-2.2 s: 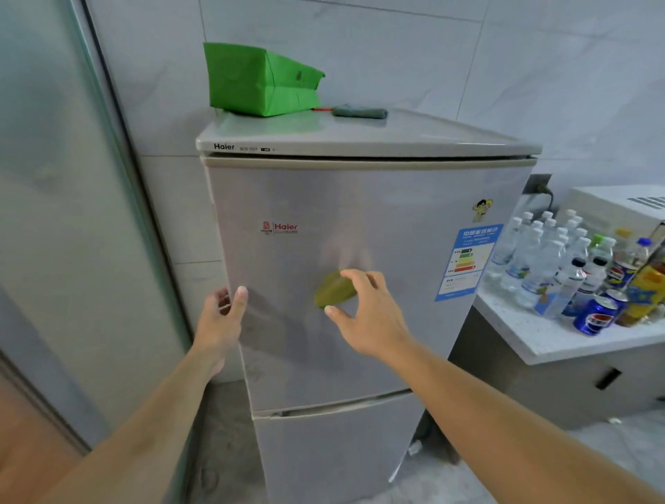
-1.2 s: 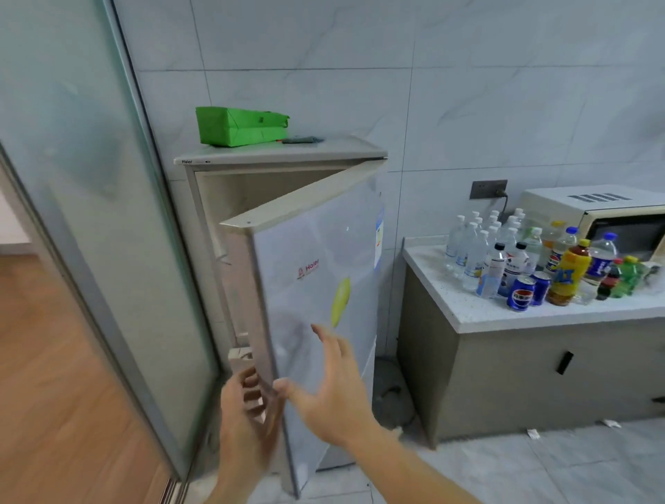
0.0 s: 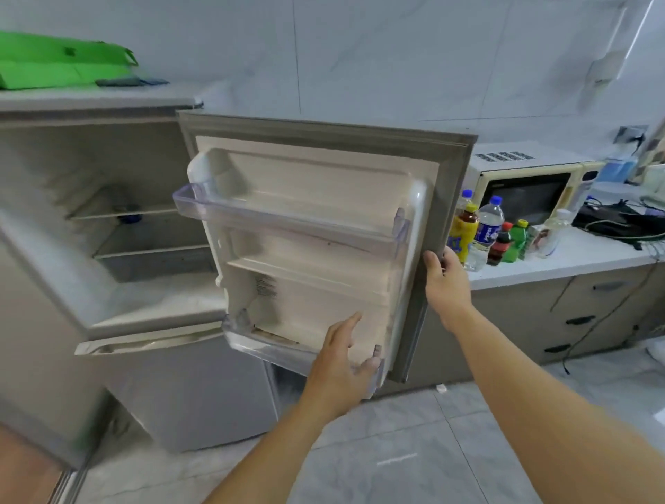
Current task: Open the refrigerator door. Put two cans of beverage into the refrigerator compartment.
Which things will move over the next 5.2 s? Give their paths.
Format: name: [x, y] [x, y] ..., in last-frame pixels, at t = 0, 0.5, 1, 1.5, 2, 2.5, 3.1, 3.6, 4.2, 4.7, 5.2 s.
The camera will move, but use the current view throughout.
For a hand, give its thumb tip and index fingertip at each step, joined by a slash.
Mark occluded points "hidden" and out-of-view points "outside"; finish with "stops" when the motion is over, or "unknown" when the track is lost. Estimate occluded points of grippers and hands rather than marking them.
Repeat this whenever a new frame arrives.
silver upper refrigerator door: [317, 255] [329, 223] [320, 212] [323, 247] stops
blue Pepsi can: [412, 265] [412, 265] [412, 265] [412, 265] [408, 262] [443, 277] [407, 412] [208, 495] [93, 349] [54, 283] [67, 260]
blue Pepsi can: [429, 256] [429, 256] [429, 256] [429, 256] [426, 255] [446, 268] [431, 371] [265, 421] [164, 319] [138, 247] [136, 230]
left hand: [377, 357]/[362, 312] [359, 327]/[350, 295] [417, 293]/[416, 274] [452, 276]/[423, 261] [425, 266]/[400, 256] [454, 285]/[435, 266] [433, 406]/[391, 392] [225, 476]/[184, 485] [113, 338]/[79, 340] [70, 281]/[43, 271] [81, 259]/[53, 250]
right hand: [428, 251]/[422, 252] [427, 207]/[421, 206] [423, 212]/[420, 208] [449, 259]/[454, 247] [424, 259]/[430, 243] [441, 275]/[449, 256] [431, 383]/[433, 351] [256, 439]/[259, 394] [136, 320]/[154, 300] [100, 242]/[123, 231] [109, 229]/[122, 222]

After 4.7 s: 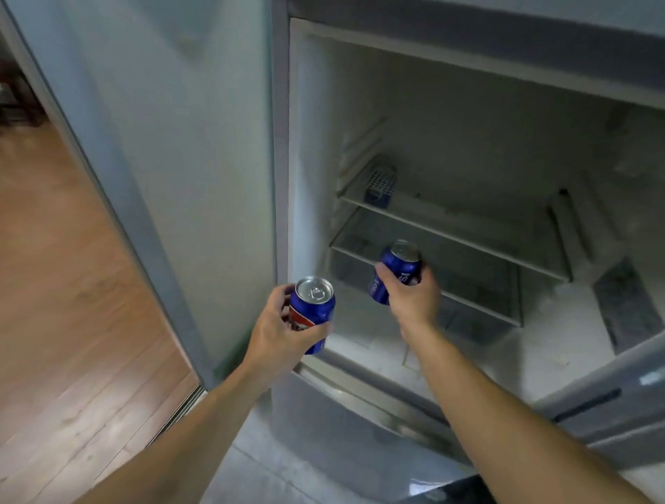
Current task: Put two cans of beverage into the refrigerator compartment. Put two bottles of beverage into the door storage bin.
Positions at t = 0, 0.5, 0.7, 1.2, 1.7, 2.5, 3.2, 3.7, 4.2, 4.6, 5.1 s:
blue Pepsi can: [311, 313] [327, 268] [335, 265] [340, 267] [370, 247] [359, 221] stops
blue Pepsi can: [396, 271] [379, 224] [372, 212] stops
left hand: [334, 328]/[307, 288] [348, 284]/[319, 248] [357, 278]/[326, 245] [361, 274]/[335, 251] [362, 278]/[346, 240] [308, 342]/[313, 331] [376, 451]/[378, 446] outside outside outside outside
right hand: [376, 264]/[402, 255] [367, 223]/[380, 217] [370, 219]/[379, 208] [371, 232]/[368, 237] [361, 250]/[372, 232] [361, 249]/[359, 240] outside/[486, 503] outside unknown

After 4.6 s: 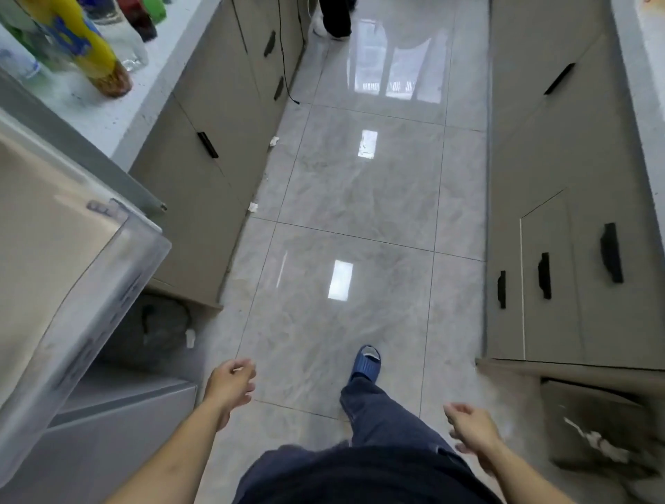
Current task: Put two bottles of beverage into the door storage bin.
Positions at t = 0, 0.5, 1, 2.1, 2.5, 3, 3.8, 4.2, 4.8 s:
small cola bottle with red cap: [137, 18] [137, 18] [137, 18] [137, 18] [126, 3] [166, 3] [234, 162] [172, 379] outside
small green bottle with yellow cap: [154, 9] [154, 9] [154, 9] [154, 9] outside [193, 1] [212, 131] [148, 264] outside
left hand: [251, 364]/[252, 366] [260, 303]/[259, 310] [249, 187]/[253, 190] outside/[112, 3] [147, 1]/outside [187, 1]/outside [234, 151]/[211, 162] [180, 342]/[123, 419] outside
right hand: [446, 412]/[446, 420] [394, 208]/[396, 214] [380, 147]/[384, 152] outside outside outside [233, 118]/[194, 84] [174, 266]/[102, 240] outside

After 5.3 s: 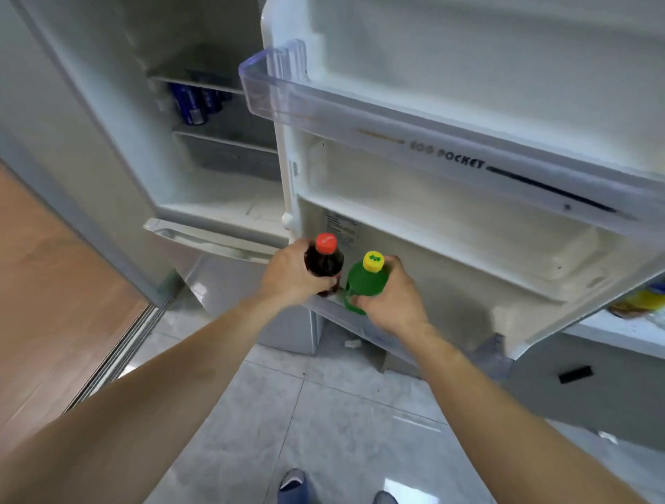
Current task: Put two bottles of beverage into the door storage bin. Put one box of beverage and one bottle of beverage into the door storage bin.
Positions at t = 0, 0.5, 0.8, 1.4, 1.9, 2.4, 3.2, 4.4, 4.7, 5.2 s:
small green bottle with yellow cap: [366, 282] [355, 286] [352, 283] [347, 280] stops
small red and white drink carton: outside outside outside outside outside outside outside outside outside [588, 490]
left hand: [337, 280]/[318, 250] [315, 282]/[303, 248] [310, 289]/[301, 254] [433, 448]/[433, 401] outside [569, 464]/[571, 459] outside outside outside [647, 500]/[599, 473]
right hand: [350, 297]/[370, 264] [337, 299]/[358, 270] [333, 299]/[361, 263] [557, 494]/[568, 487] outside outside outside outside outside outside

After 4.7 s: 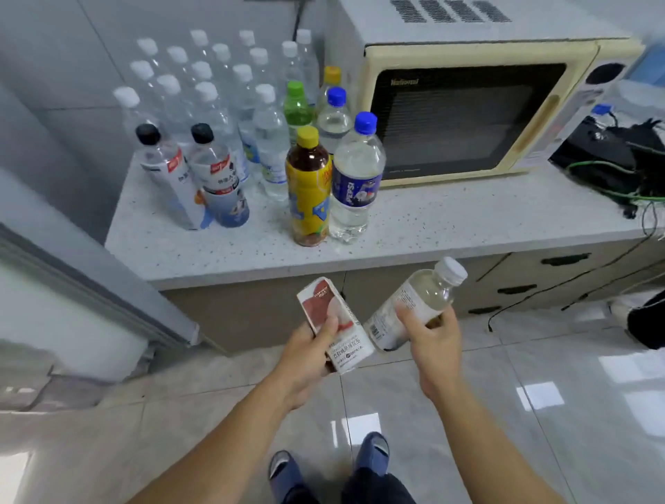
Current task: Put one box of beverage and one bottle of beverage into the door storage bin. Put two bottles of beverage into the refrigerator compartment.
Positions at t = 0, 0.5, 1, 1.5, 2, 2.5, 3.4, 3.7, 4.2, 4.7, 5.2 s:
small red and white drink carton: [336, 325] [136, 479] outside outside outside outside stops
pale drink bottle with white cap: [414, 304] [268, 421] outside outside [5, 338] outside outside stops
iced tea bottle with yellow label: [309, 188] [309, 188] [309, 188] [309, 188] [309, 188] [309, 188] [309, 188] [309, 188] [311, 188] [297, 211] [249, 406]
clear Pepsi bottle with blue cap: [355, 180] [355, 180] [355, 180] [355, 180] [355, 180] [355, 180] [355, 180] [355, 180] [358, 180] [364, 193] [316, 331]
left hand: [338, 319]/[350, 326] [135, 486]/[161, 455] outside outside outside outside [242, 358]/[239, 349] [289, 272]/[270, 249] [332, 204]/[294, 160] [329, 220]/[293, 187] [286, 420]/[243, 379]
right hand: [398, 307]/[414, 296] [240, 446]/[265, 409] outside outside outside outside [355, 365]/[355, 358] [371, 290]/[387, 267] [342, 190]/[375, 145] [346, 196]/[378, 152] [300, 359]/[315, 292]

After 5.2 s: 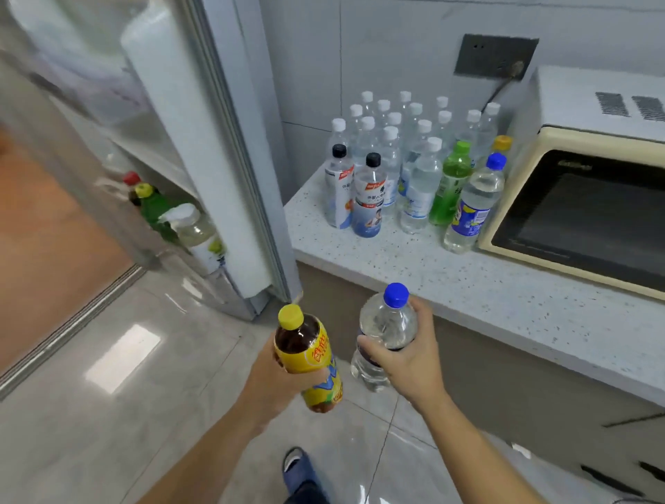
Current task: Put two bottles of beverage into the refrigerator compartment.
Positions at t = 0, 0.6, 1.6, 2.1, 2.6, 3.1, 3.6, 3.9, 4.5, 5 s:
iced tea bottle with yellow label: [308, 357] [38, 410] [4, 225] [81, 159] [120, 127] [108, 121] [92, 127] [103, 143] [106, 140] [129, 98]
clear Pepsi bottle with blue cap: [382, 336] [118, 368] [50, 216] [103, 155] [137, 128] [121, 119] [133, 133] [148, 162] [130, 149] [148, 116]
left hand: [326, 381]/[314, 335] [51, 424]/[28, 394] [3, 227]/[0, 209] [74, 161]/[78, 146] [116, 130]/[114, 118] [110, 96]/[114, 104] [78, 113]/[83, 112] [84, 143]/[91, 137] [82, 140]/[90, 148] [118, 103]/[120, 99]
right hand: [360, 343]/[397, 300] [78, 390]/[103, 331] [12, 216]/[46, 187] [78, 150]/[98, 130] [112, 117]/[139, 107] [99, 78]/[122, 104] [129, 118]/[128, 114] [120, 167]/[141, 167] [97, 144]/[114, 163] [117, 116]/[145, 122]

